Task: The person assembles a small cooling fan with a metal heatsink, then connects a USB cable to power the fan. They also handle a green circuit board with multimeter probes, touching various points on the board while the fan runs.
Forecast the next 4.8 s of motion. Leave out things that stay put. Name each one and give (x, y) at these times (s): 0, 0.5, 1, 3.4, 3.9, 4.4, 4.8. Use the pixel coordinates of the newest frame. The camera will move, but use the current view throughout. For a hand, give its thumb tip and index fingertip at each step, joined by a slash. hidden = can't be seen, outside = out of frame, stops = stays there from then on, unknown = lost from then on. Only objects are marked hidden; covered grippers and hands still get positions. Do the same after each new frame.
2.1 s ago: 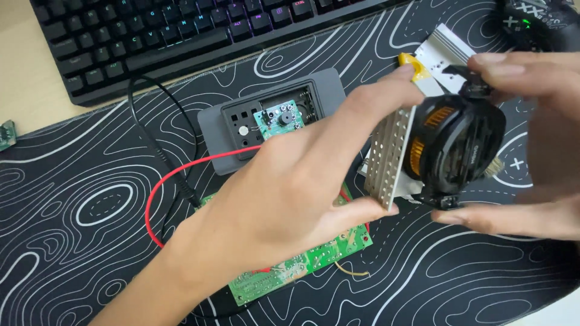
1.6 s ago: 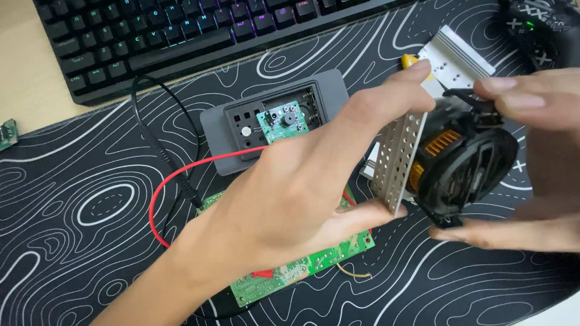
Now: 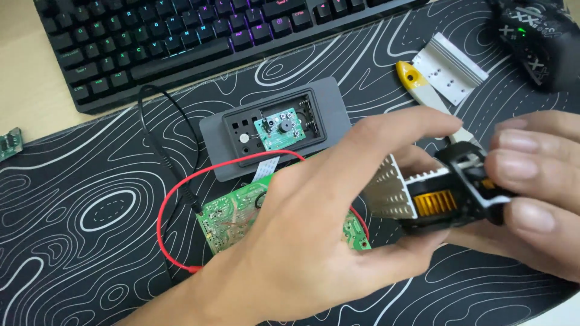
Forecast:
round black cooling fan: (453, 193) (435, 173) outside (546, 169) (563, 158) outside outside
perforated metal heatsink: (394, 188) (377, 155) outside outside outside outside outside
left hand: (439, 233)/(443, 129) (435, 212)/(422, 83) outside (567, 193)/(551, 154) (579, 186)/outside outside outside

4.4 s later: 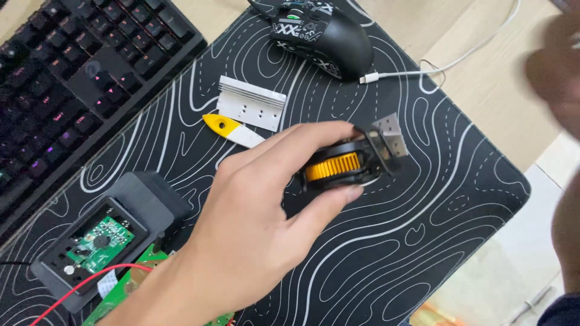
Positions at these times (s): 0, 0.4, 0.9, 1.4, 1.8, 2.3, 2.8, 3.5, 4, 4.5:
round black cooling fan: (340, 168) (389, 131) (436, 116) (446, 111) (444, 110) (423, 128) (449, 94) (478, 152) (478, 145) (484, 148)
perforated metal heatsink: (388, 138) (395, 93) (425, 79) (431, 75) (448, 74) (458, 112) (449, 62) (465, 111) (472, 105) (475, 109)
white USB power cable: hidden (485, 66) (514, 79) (539, 69) (532, 54) (449, 44) (526, 39) (556, 109) (555, 94) (550, 81)
left hand: (353, 189)/(351, 137) (379, 158)/(392, 102) (405, 138)/(433, 89) (424, 111)/(438, 89) (438, 134)/(443, 84) (446, 129)/(434, 111) (411, 134)/(454, 53) (480, 117)/(468, 120) (459, 110)/(459, 101) (471, 112)/(468, 109)
right hand: outside/(577, 27) (452, 93)/(453, 79) (466, 101)/(473, 89) (457, 100)/(462, 87) (462, 93)/(465, 81) (455, 89)/(438, 90) (486, 117)/(478, 94) (494, 153)/(487, 99) (476, 175)/(503, 76) (488, 168)/(489, 75)

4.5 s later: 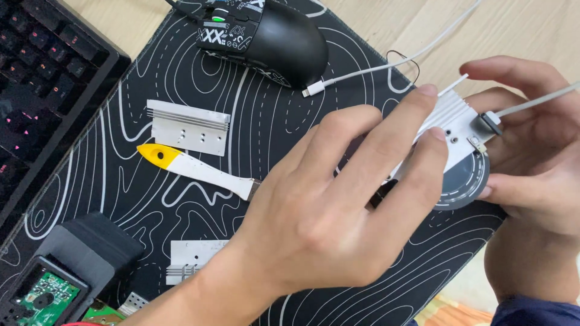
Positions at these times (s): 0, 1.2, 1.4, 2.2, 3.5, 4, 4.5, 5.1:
round black cooling fan: (460, 177) (438, 177) (441, 177) (460, 155) (401, 118) (396, 104) stops
perforated metal heatsink: (449, 127) (422, 137) (426, 140) (405, 138) (401, 159) (384, 151) stops
white USB power cable: (539, 100) (478, 77) (478, 77) (478, 77) (478, 77) (478, 77) hidden hidden
black multimeter probe: hidden hidden hidden hidden hidden hidden (181, 201) (266, 128)
left hand: (423, 159)/(429, 143) (411, 137)/(404, 137) (402, 136)/(403, 157) (433, 152)/(425, 125) (314, 153)/(340, 123) unknown
right hand: (471, 190)/(476, 66) (441, 168)/(446, 133) (441, 170)/(446, 134) (436, 164)/(454, 122) (423, 86)/(405, 73) unknown

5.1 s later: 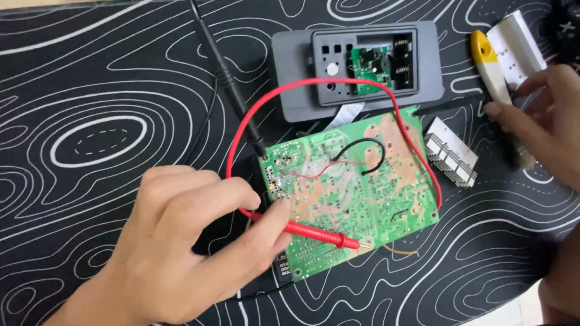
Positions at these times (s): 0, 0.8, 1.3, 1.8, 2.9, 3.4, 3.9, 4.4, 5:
red multimeter probe: (313, 233) (284, 205) (292, 212) (290, 203) (223, 195) (220, 181) (228, 178) (220, 191) (200, 204)
black multimeter probe: (458, 105) (458, 120) (440, 162) hidden (409, 204) (434, 180) (472, 112) (448, 113) (449, 93)
black computer mouse: (566, 32) (566, 32) (566, 32) (566, 32) (566, 32) (566, 32) (566, 32) (566, 32) outside
left hand: (288, 218)/(284, 209) (230, 189)/(267, 176) (247, 177)/(273, 187) (256, 175)/(263, 178) (261, 197)/(266, 177) (245, 201)/(263, 180) (269, 221)/(282, 206) (270, 216)/(286, 207) (270, 215)/(280, 204)
right hand: (489, 105)/(521, 95) (439, 161)/(461, 157) (429, 200)/(403, 166) (426, 127)/(441, 80) (432, 218)/(417, 206) (455, 194)/(439, 176) (472, 100)/(450, 102) (420, 119)/(436, 95) outside

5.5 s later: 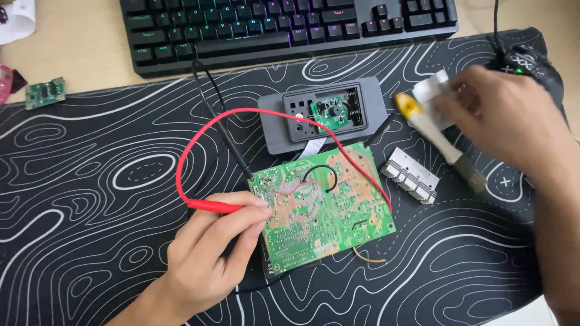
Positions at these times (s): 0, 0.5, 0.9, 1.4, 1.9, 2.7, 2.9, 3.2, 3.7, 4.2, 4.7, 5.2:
red multimeter probe: (220, 207) (225, 204) (226, 204) (225, 203) (224, 206) (219, 204) (215, 204) (217, 206) (212, 194) (219, 194) (209, 184) (218, 189)
black computer mouse: (533, 72) (515, 91) (495, 104) (492, 109) (494, 110) (492, 98) stops
left hand: (257, 222)/(264, 211) (261, 219)/(268, 209) (259, 219)/(268, 210) (260, 218)/(268, 209) (261, 217)/(268, 208) (249, 208)/(264, 203) (249, 209)/(262, 204) (249, 209)/(264, 205) (242, 207)/(256, 201) (249, 208)/(261, 200) (240, 201)/(252, 193) (248, 206)/(261, 199)
right hand: (442, 98)/(459, 98) (495, 90)/(517, 38) (476, 103)/(498, 65) (474, 107)/(499, 69) (476, 103)/(513, 73) (402, 144)/(416, 125) (397, 151)/(406, 132) (408, 147)/(421, 143) (383, 164)/(386, 155) (383, 171)/(379, 164) (382, 185)/(383, 164) (476, 88)/(495, 39)

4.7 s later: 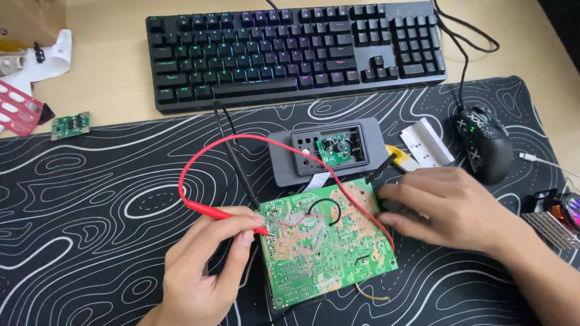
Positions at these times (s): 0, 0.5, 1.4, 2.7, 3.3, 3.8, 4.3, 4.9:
red multimeter probe: (217, 214) (226, 219) (230, 225) (237, 223) (245, 234) (237, 238) (244, 227) (240, 215)
black computer mouse: (484, 143) (479, 136) (475, 137) (469, 130) (482, 142) stops
left hand: (247, 231)/(258, 223) (253, 236)/(266, 230) (253, 240)/(268, 233) (246, 236)/(221, 202) (269, 246)/(231, 194) (260, 246)/(248, 228) (264, 240)/(255, 225) (260, 232)/(252, 218)
right hand: (382, 219)/(382, 198) (465, 129)/(479, 87) (460, 130)/(459, 112) (444, 127)/(450, 106) (387, 181)/(389, 172) (377, 182)/(387, 174) unknown

